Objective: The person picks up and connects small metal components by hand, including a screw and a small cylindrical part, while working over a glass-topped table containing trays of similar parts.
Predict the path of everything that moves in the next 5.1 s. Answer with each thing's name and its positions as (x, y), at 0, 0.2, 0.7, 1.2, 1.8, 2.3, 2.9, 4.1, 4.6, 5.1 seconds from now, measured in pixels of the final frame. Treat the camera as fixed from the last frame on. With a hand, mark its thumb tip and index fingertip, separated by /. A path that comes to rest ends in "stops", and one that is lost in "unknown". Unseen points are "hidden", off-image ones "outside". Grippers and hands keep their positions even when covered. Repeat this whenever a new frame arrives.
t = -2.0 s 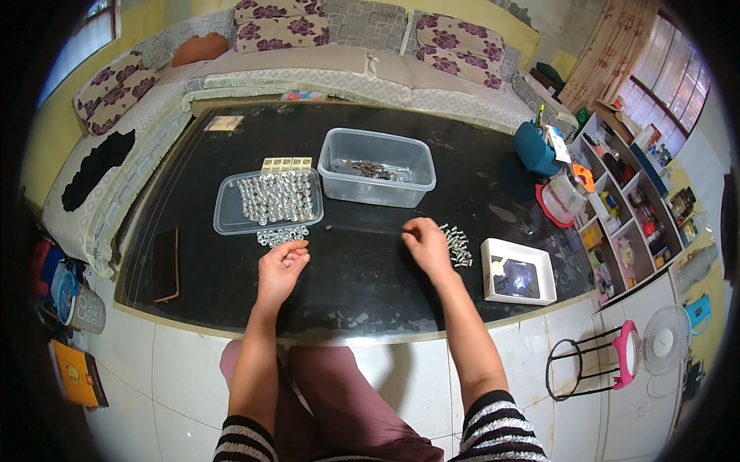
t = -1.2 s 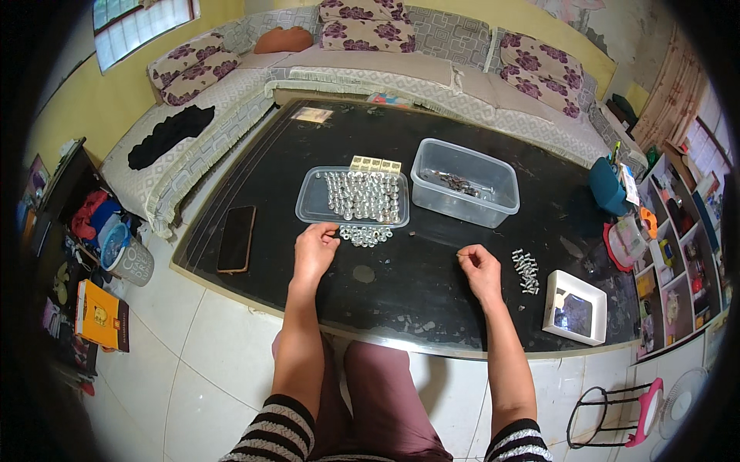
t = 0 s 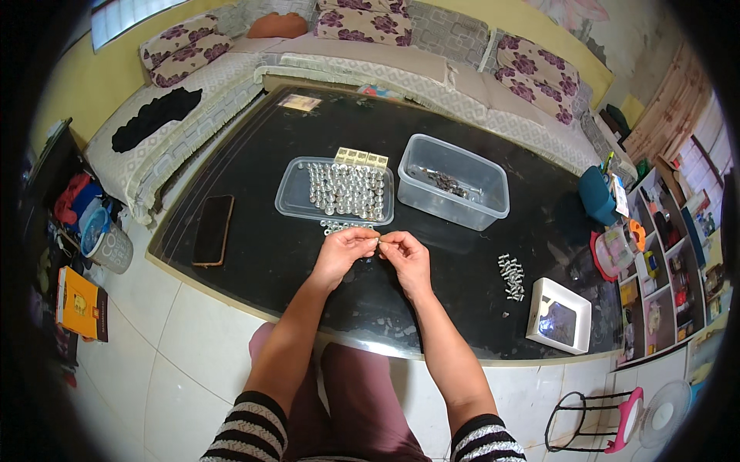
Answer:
right hand: (383, 245)/(383, 241) (383, 245)/(384, 240) (386, 242)/(383, 241) (387, 241)/(382, 239) (388, 239)/(382, 249) (389, 238)/(386, 251) stops

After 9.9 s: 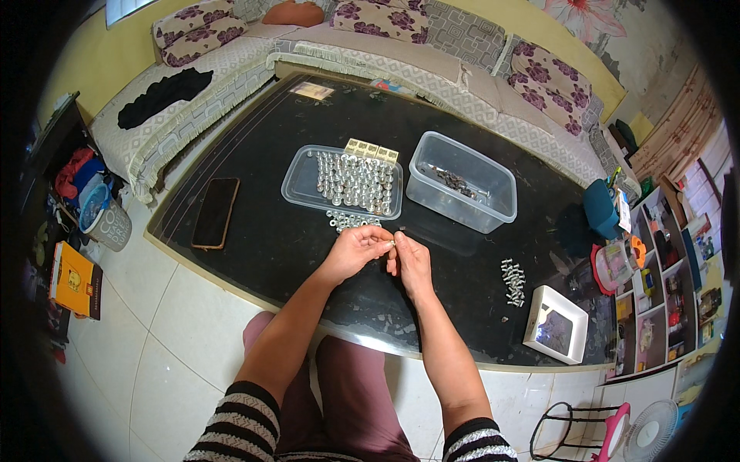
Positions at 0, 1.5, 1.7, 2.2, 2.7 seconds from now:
small silver screw: (393, 243) (393, 243) (395, 243) (393, 244) (347, 211)
small silver nut: (391, 244) (390, 244) (393, 244) (392, 245) (346, 212)
left hand: (391, 245)/(394, 242) (389, 245)/(392, 242) (392, 245)/(395, 242) (391, 244)/(395, 243) (343, 215)/(342, 209)

